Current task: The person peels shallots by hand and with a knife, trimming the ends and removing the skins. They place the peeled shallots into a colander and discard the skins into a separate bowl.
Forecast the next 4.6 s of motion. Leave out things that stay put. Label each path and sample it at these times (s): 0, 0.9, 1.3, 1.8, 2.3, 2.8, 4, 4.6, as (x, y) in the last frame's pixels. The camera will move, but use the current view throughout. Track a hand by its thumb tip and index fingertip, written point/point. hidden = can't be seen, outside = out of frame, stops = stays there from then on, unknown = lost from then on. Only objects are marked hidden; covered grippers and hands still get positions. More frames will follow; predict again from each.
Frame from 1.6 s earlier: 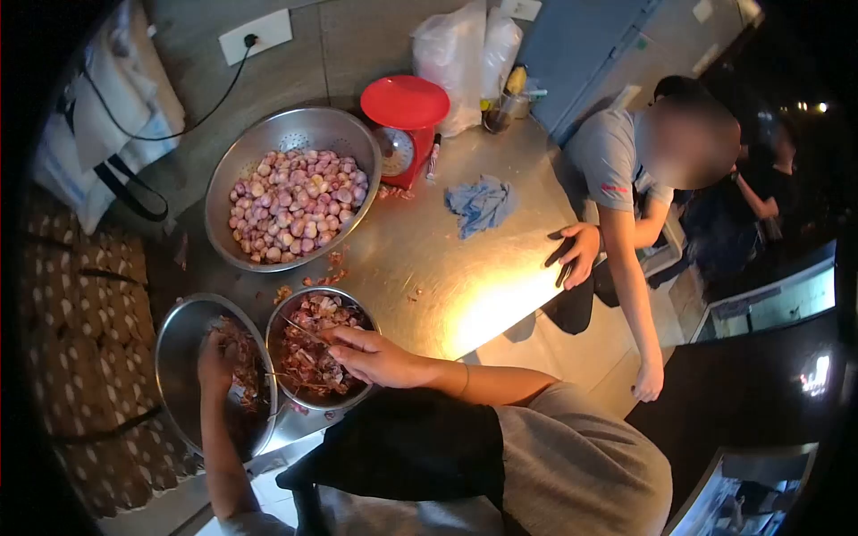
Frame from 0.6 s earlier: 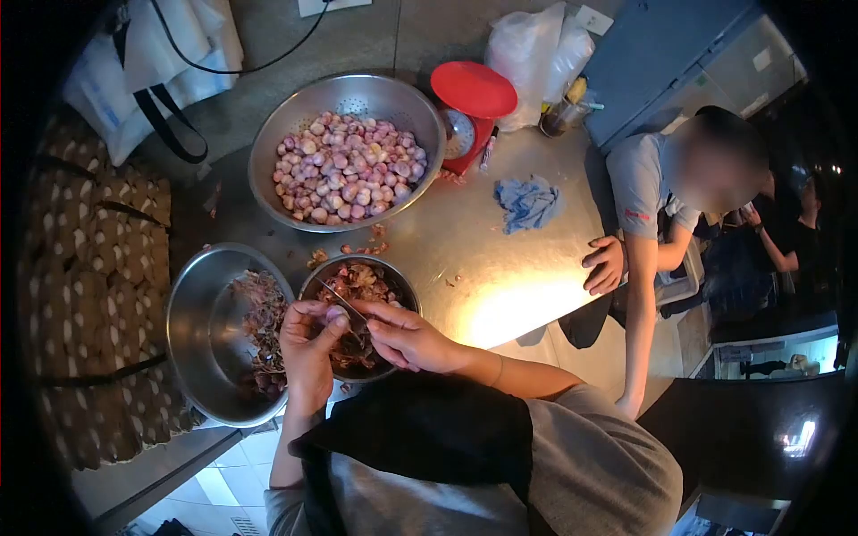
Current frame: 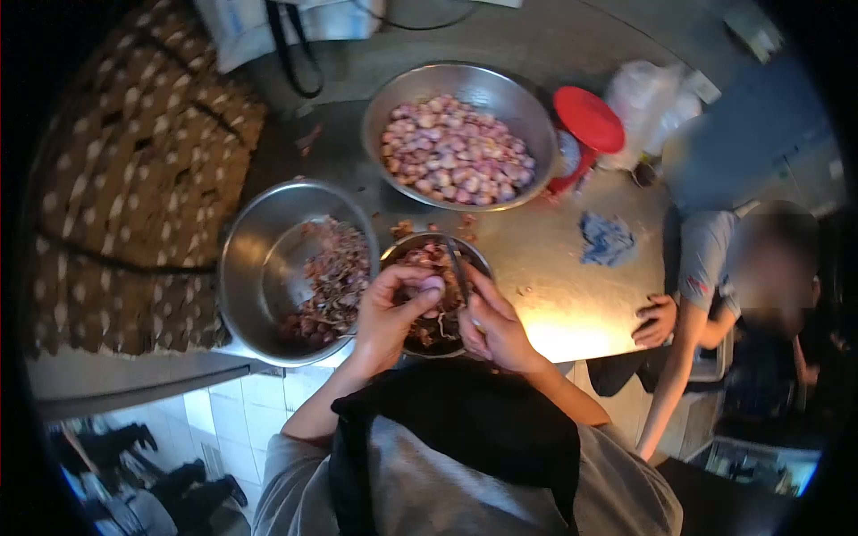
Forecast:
small paring knife: (463, 281) (457, 282) (449, 296) (465, 285) (450, 286) (468, 281) (452, 278) (465, 281)
left hand: (434, 297)/(428, 278) (432, 283)/(427, 277) (432, 293)/(428, 287) (418, 284)/(420, 264) (432, 290)/(422, 281) (416, 274)/(425, 258) (426, 274)/(439, 263) (419, 275)/(432, 266)
right hand: (476, 297)/(459, 265) (472, 307)/(451, 280) (462, 316)/(453, 278) (474, 312)/(467, 271) (462, 310)/(447, 274) (480, 297)/(457, 274) (465, 311)/(459, 273) (469, 306)/(462, 276)

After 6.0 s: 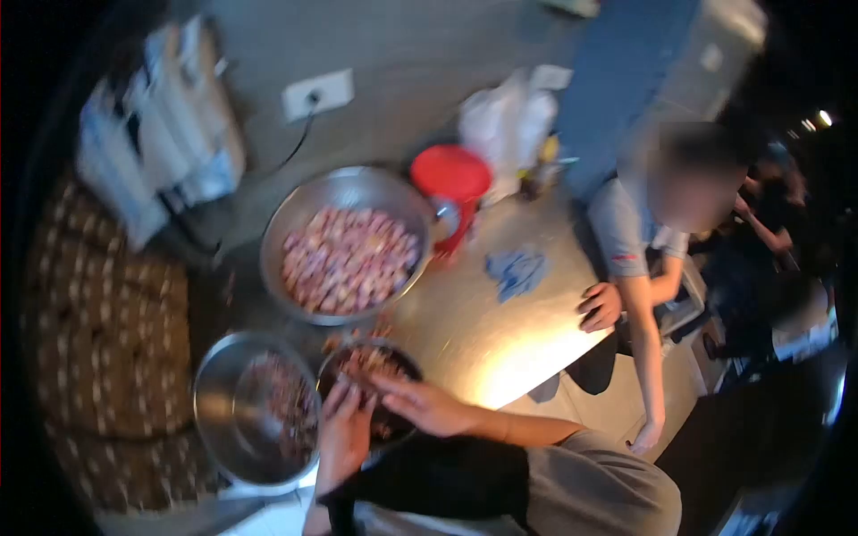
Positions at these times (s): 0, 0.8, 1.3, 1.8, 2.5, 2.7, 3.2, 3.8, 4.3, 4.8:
small paring knife: (370, 386) (374, 373) (368, 397) (424, 388) (463, 395) (481, 400) (444, 415) (348, 414) (359, 414) (370, 407)
purple shallot: (355, 389) (355, 383) (353, 397) (388, 393) (407, 406) (434, 408) (410, 417) hidden hidden hidden
left hand: (353, 391)/(350, 368) (351, 391)/(348, 375) (354, 399)/(348, 384) (386, 397)/(387, 379) (423, 406)/(417, 383) (452, 407)/(439, 384) (420, 422)/(410, 401) (256, 395)/(257, 374) (280, 389)/(277, 367) (303, 419)/(296, 384)
right hand: (388, 403)/(371, 375) (391, 398)/(376, 380) (382, 413)/(365, 387) (444, 409)/(426, 380) (486, 414)/(467, 376) (502, 419)/(488, 380) (471, 430)/(446, 403) (355, 433)/(345, 404) (369, 436)/(358, 407) (380, 424)/(363, 402)

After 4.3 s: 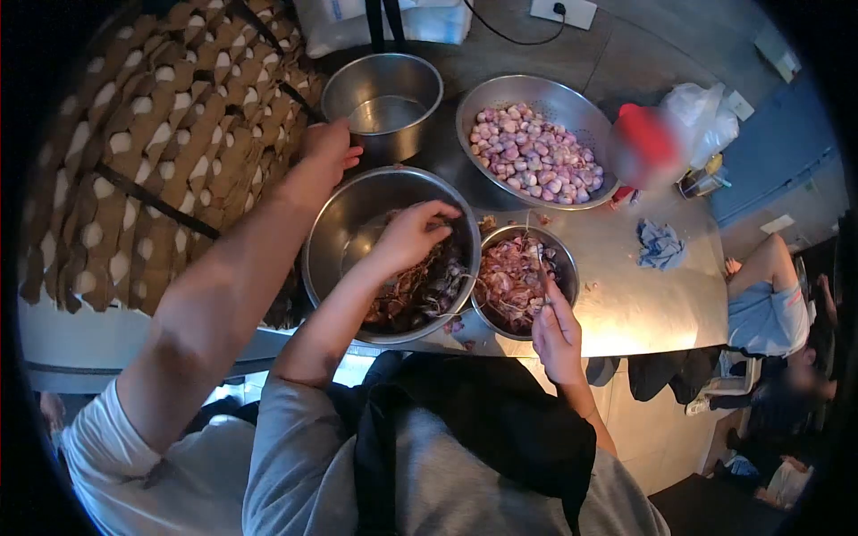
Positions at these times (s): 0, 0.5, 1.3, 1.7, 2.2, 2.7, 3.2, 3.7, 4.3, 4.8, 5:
small paring knife: (544, 284) (553, 284) (567, 285) (618, 304) (609, 261) (550, 288) (568, 278) (562, 269) (557, 284) (559, 284) (567, 297)
left hand: (451, 235)/(456, 213) (428, 288)/(433, 252) (429, 248)/(413, 252) (480, 271)/(470, 238) (489, 291)/(480, 273) (447, 301)/(448, 283) (449, 284)/(441, 268) (435, 269)/(437, 236) (407, 327)/(405, 317) (428, 299)/(419, 291) (423, 309)/(415, 297)
right hand: (546, 311)/(544, 278) (558, 303)/(545, 277) (576, 300)/(561, 277) (626, 319)/(618, 293) (623, 278)/(612, 256) (576, 299)/(556, 272) (590, 291)/(575, 259) (582, 284)/(574, 250) (574, 298)/(568, 263) (580, 296)/(567, 264) (586, 310)/(575, 279)

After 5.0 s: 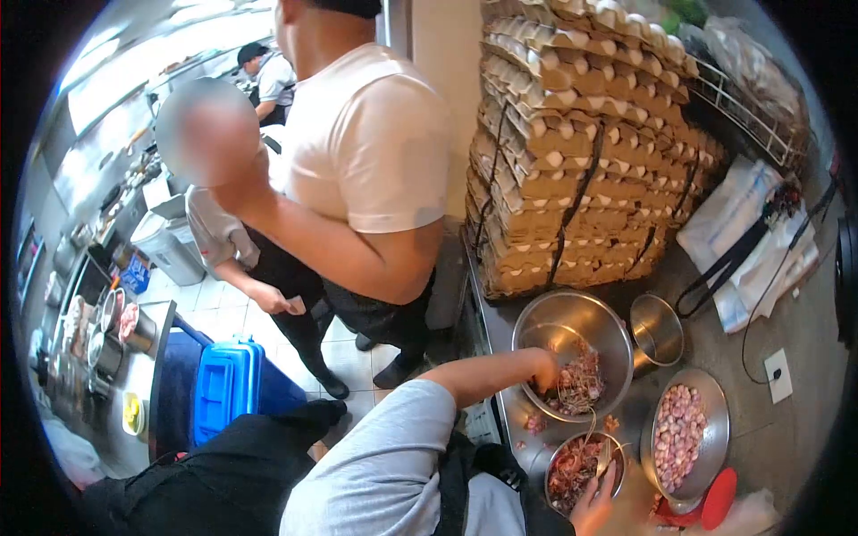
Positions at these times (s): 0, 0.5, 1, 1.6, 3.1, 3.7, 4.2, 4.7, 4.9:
small paring knife: (603, 464) (600, 461) (601, 459) (614, 460) (602, 464) (610, 466) (627, 468) (631, 473) (630, 476)
purple shallot: hidden hidden hidden hidden (611, 443) (611, 457) (614, 463) (608, 465) (613, 458)
left hand: (538, 395)/(544, 387) (554, 383)/(559, 369) (562, 373)/(568, 358) (560, 143)/(513, 99) (609, 447)/(623, 432) (607, 466)/(619, 450) (610, 464)/(622, 452) (609, 463)/(619, 457) (614, 455)/(625, 447)
right hand: (599, 479)/(616, 464) (595, 478)/(616, 460) (595, 475)/(615, 459) (602, 479)/(624, 463) (591, 483)/(614, 463) (599, 483)/(622, 465) (623, 484)/(620, 474) (626, 486)/(628, 475) (623, 489)/(632, 476)

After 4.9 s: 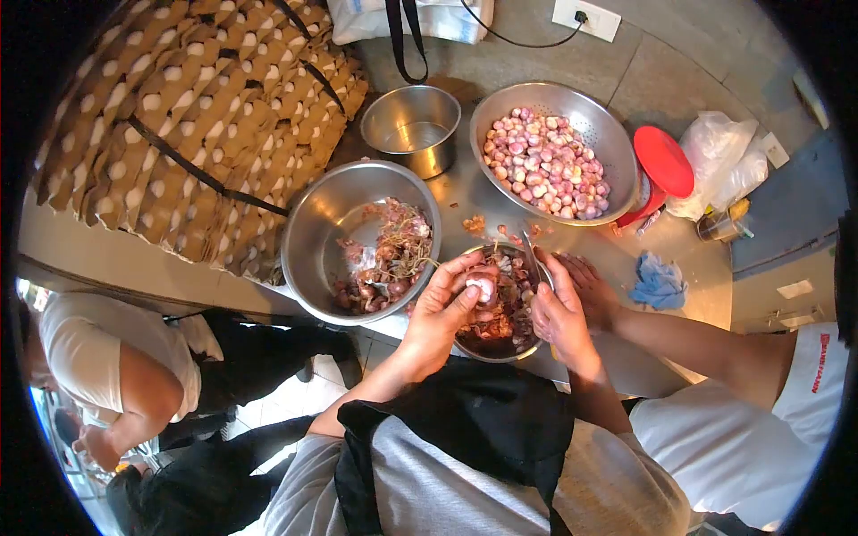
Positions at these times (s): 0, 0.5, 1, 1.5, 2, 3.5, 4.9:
small paring knife: (534, 265) (506, 287) (509, 294) (491, 299) (504, 283) (525, 280) (501, 287)
left hand: (475, 287)/(481, 262) (483, 298)/(479, 278) (468, 285)/(470, 271) (477, 294)/(476, 280) (485, 299)/(483, 274) (474, 290)/(479, 268) (474, 294)/(474, 277)
right hand: (541, 286)/(537, 259) (514, 310)/(507, 277) (518, 322)/(502, 291) (503, 325)/(504, 284) (520, 299)/(506, 292) (531, 300)/(524, 269) (510, 310)/(498, 280)

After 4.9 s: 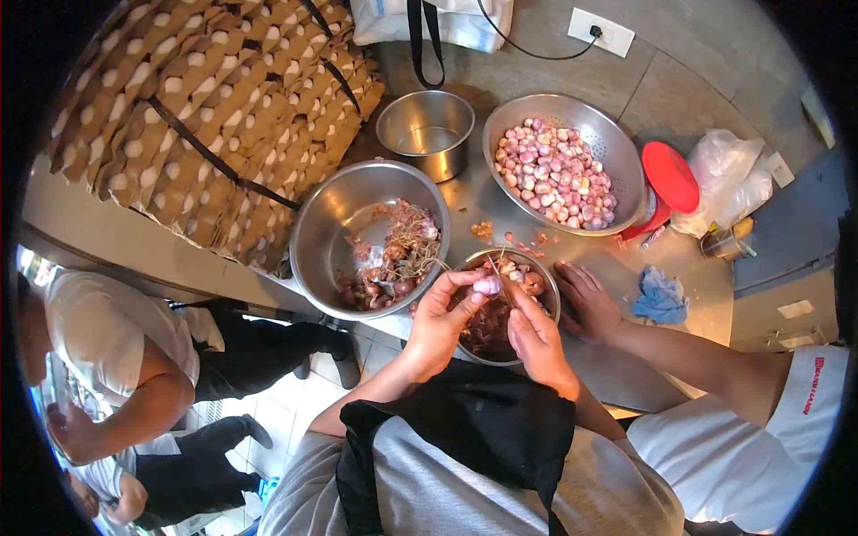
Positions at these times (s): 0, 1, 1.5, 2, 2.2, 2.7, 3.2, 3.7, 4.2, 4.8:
small paring knife: (507, 289) (524, 287) (508, 291) (523, 291) (515, 290) (516, 287) (497, 294) (527, 285) (516, 287) (492, 298)
right hand: (514, 312)/(504, 283) (527, 304)/(522, 276) (516, 315)/(509, 283) (528, 305)/(525, 274) (523, 317)/(516, 286) (524, 305)/(519, 276) (508, 320)/(507, 279) (533, 302)/(527, 270) (524, 301)/(521, 272) (511, 326)/(505, 286)

